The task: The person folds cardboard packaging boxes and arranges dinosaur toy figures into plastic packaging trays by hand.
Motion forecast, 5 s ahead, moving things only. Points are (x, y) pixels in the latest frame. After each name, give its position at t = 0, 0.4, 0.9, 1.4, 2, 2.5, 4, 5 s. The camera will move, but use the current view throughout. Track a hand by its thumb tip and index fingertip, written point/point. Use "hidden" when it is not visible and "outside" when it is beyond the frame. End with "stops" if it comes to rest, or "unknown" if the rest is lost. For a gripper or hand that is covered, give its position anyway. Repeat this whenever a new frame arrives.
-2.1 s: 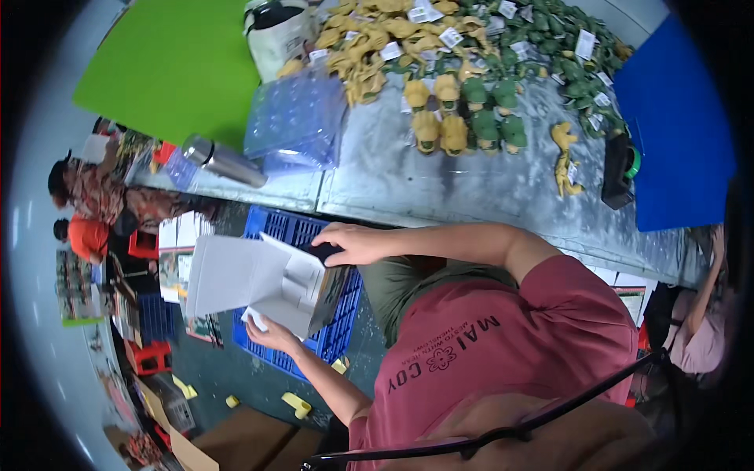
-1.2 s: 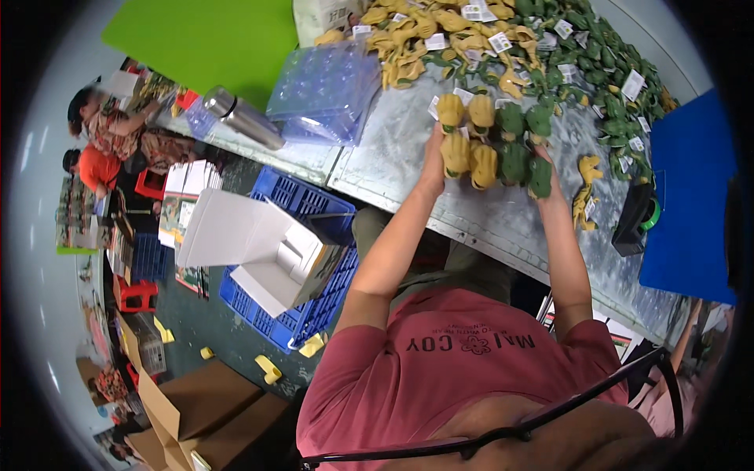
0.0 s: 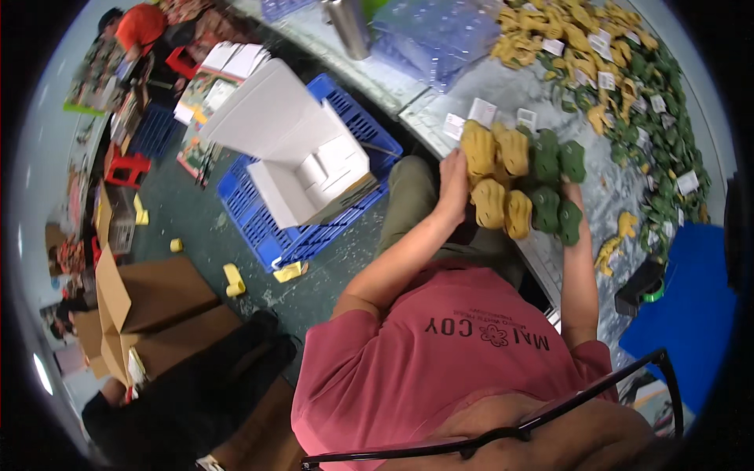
tray of eight yellow and green toy dinosaurs: (521, 183) (430, 168) (303, 163) (319, 162) (310, 173) (303, 176) (317, 163) (322, 183)
left hand: (461, 149)/(476, 149) (352, 148)/(368, 136) (249, 179)/(262, 160) (274, 175)/(289, 166) (282, 179)/(285, 171) (272, 185)/(279, 175) (285, 166)/(274, 155) (316, 185)/(286, 172)
right hand: (561, 163)/(545, 152) (485, 126)/(467, 120) (317, 126)/(314, 112) (329, 132)/(337, 129) (321, 146)/(331, 128) (319, 154)/(337, 142) (329, 146)/(330, 121) (332, 175)/(327, 147)

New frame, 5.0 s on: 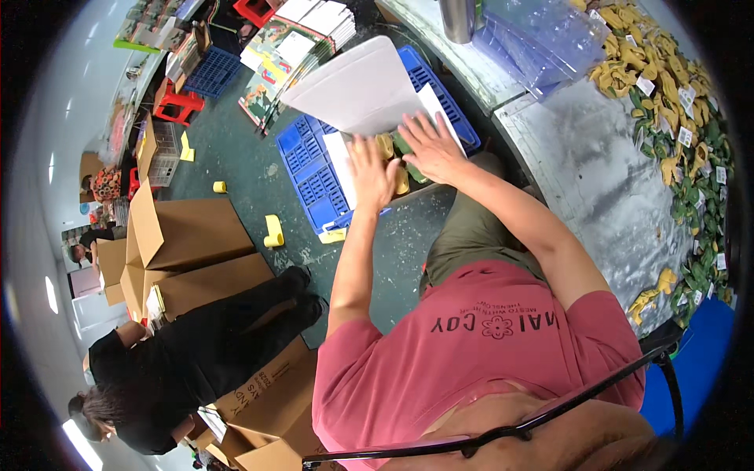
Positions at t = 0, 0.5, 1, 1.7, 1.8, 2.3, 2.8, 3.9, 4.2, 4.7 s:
dinosaur-print cardboard box: (386, 132) (387, 129) (394, 152) (373, 176) (365, 186) (373, 205) (376, 196) (441, 170) (453, 170) (447, 167)
tray of eight yellow and green toy dinosaurs: (398, 160) (396, 157) (407, 182) hidden hidden hidden hidden hidden hidden hidden
left hand: (389, 159)/(360, 139) (384, 154)/(365, 143) (347, 141)/(348, 130) (418, 211)/(402, 151) (414, 208)/(403, 152) (413, 186)/(406, 139) (418, 199)/(409, 155) (400, 179)/(375, 146) (406, 178)/(379, 142) (407, 181)/(381, 147)
right hand: (409, 153)/(408, 123) (416, 150)/(415, 126) (424, 122)/(422, 85) (450, 198)/(415, 144) (445, 191)/(410, 148) (441, 169)/(412, 137) (442, 177)/(422, 147) (654, 360)/(651, 363) (650, 356)/(646, 356) (636, 365)/(637, 362)

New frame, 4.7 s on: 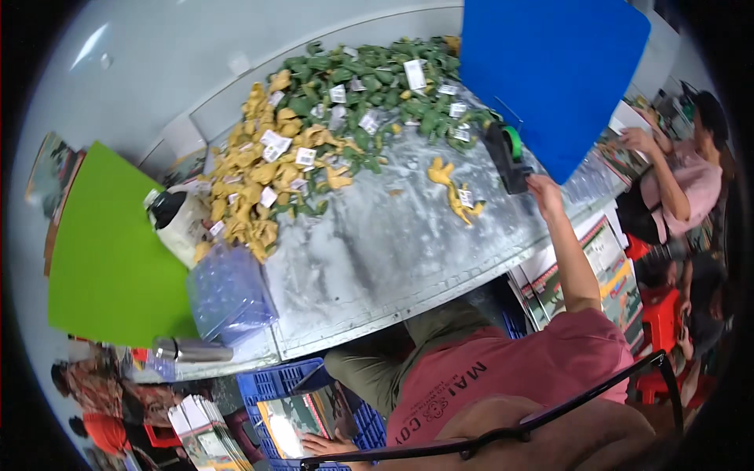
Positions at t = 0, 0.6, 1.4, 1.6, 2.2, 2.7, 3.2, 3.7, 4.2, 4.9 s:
dinosaur-print cardboard box: (304, 422) (295, 421) (292, 422) (291, 423) (297, 423) outside outside outside outside outside
clear plastic tray: hidden hidden hidden hidden hidden hidden hidden hidden (215, 281) (222, 303)
stack of clear plastic trays: (230, 292) (230, 292) (230, 292) (230, 292) (230, 292) (230, 292) (230, 292) (230, 292) (230, 292) (224, 310)
left hand: (337, 426)/(304, 435) (337, 425)/(307, 430) (338, 419)/(318, 411) (338, 420)/(317, 412) (320, 434)/(314, 440) outside outside outside outside (233, 326)/(233, 320)
right hand: (533, 176)/(530, 174) (456, 213)/(452, 212) (330, 409)/(310, 398) (330, 409)/(310, 399) (319, 398)/(303, 382) (305, 463)/(279, 452) (350, 430)/(340, 428) (349, 387)/(343, 382) (248, 285)/(243, 259) (248, 314)/(233, 301)

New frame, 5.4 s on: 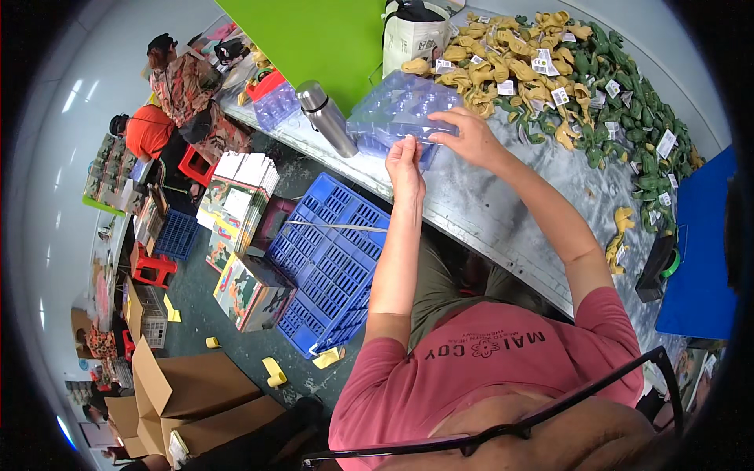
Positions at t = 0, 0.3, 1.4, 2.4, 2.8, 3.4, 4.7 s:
clear plastic tray: (404, 115) (396, 132) (460, 205) (491, 195) (501, 201) (511, 224) (507, 226)
yellow toy dinosaur: hidden hidden hidden (484, 119) (499, 130) (507, 193) (484, 188)
left hand: (407, 137)/(410, 142) (408, 154)/(410, 158) (462, 234)/(466, 238) (503, 250)/(499, 222) (506, 248)/(505, 221) (490, 240)/(483, 216) (488, 244)/(482, 223)
right hand: (433, 140)/(432, 119) (429, 127)/(425, 110) (410, 134)/(411, 133) (480, 105)/(485, 111) (507, 113)/(507, 115) (492, 197)/(495, 184) (487, 201)/(487, 185)

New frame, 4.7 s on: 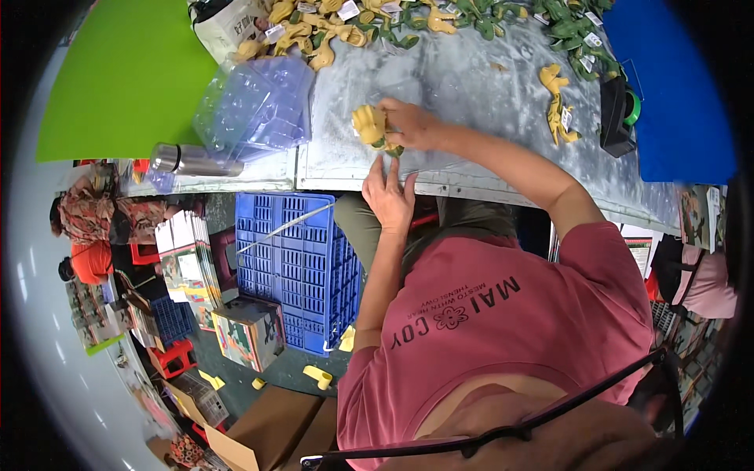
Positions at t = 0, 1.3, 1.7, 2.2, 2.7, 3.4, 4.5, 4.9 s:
clear plastic tray: (424, 147) (431, 154) (418, 132) (420, 129) (425, 125) (414, 131) (425, 133) (433, 136)
yellow toy dinosaur: (373, 127) (390, 150) (383, 155) (374, 159) (373, 156) (368, 164) (383, 153) (387, 156)
yellow toy dinosaur: hidden hidden (343, 34) (351, 40) (392, 31) (368, 32) (397, 81) (405, 119)
left hand: (413, 177)/(395, 161) (408, 166)/(388, 150) (387, 157)/(377, 147) (382, 156)/(367, 134) (385, 151)/(367, 118) (393, 152)/(377, 131) stops
right hand: (384, 138)/(376, 122) (394, 147)/(382, 131) (363, 59)/(353, 38) (357, 50)/(347, 39) (384, 47)/(383, 35) (353, 45)/(354, 43) (377, 92)/(369, 78) (392, 119)/(377, 107)

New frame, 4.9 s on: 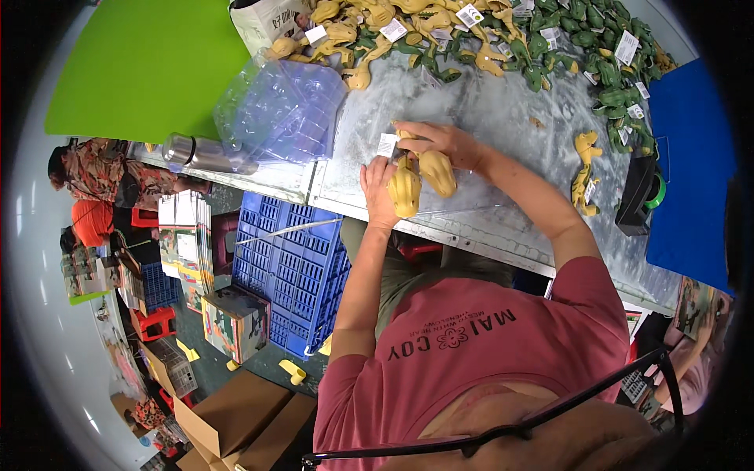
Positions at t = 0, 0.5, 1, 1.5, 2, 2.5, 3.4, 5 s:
yellow toy dinosaur: (404, 190) (401, 202) (403, 208) (406, 198) (389, 204) (376, 212) (379, 200) (387, 192)
yellow toy dinosaur: (431, 165) (413, 162) (403, 159) (404, 137) (392, 155) (392, 166) (372, 147) (383, 142)
yellow toy dinosaur: (490, 58) (490, 58) (490, 58) (490, 58) (490, 58) (490, 58) (490, 58) (456, 65)
right hand: (418, 159)/(405, 145) (411, 150)/(401, 142) (404, 154)/(387, 144) (402, 148)/(391, 127) (410, 147)/(387, 115) (410, 149)/(397, 127) (407, 139)/(399, 114) (455, 55)/(449, 50)

